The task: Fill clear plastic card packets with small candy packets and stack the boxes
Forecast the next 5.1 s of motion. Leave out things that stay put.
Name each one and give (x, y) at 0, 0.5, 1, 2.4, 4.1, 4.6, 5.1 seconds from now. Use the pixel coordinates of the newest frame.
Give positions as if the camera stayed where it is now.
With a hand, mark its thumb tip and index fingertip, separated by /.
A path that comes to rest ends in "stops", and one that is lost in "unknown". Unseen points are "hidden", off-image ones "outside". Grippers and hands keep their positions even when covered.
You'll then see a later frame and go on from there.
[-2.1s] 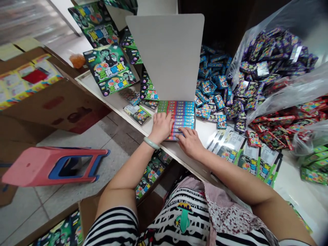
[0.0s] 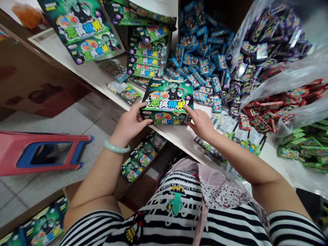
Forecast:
green printed candy display box: (167, 101) (170, 101) (170, 101) (172, 102) hidden hidden (186, 93)
strip of clear tape: hidden hidden hidden hidden outside (322, 237) (262, 186)
left hand: (150, 120)/(146, 104) (152, 122)/(148, 112) (147, 121)/(144, 120) unknown
right hand: (188, 122)/(183, 106) (188, 122)/(183, 115) (190, 124)/(185, 114) (188, 123)/(187, 111) outside (322, 241)/outside (286, 187)/(270, 182)

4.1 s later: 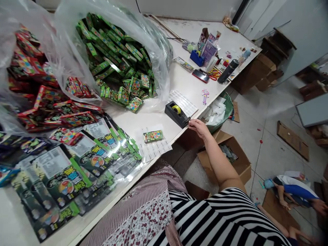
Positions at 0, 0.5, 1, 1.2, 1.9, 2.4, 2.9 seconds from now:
strip of clear tape: (188, 122) (188, 123) outside hidden hidden hidden hidden
right hand: (190, 120)/(191, 122) (190, 124)/(192, 126) (87, 188)/(90, 193) unknown

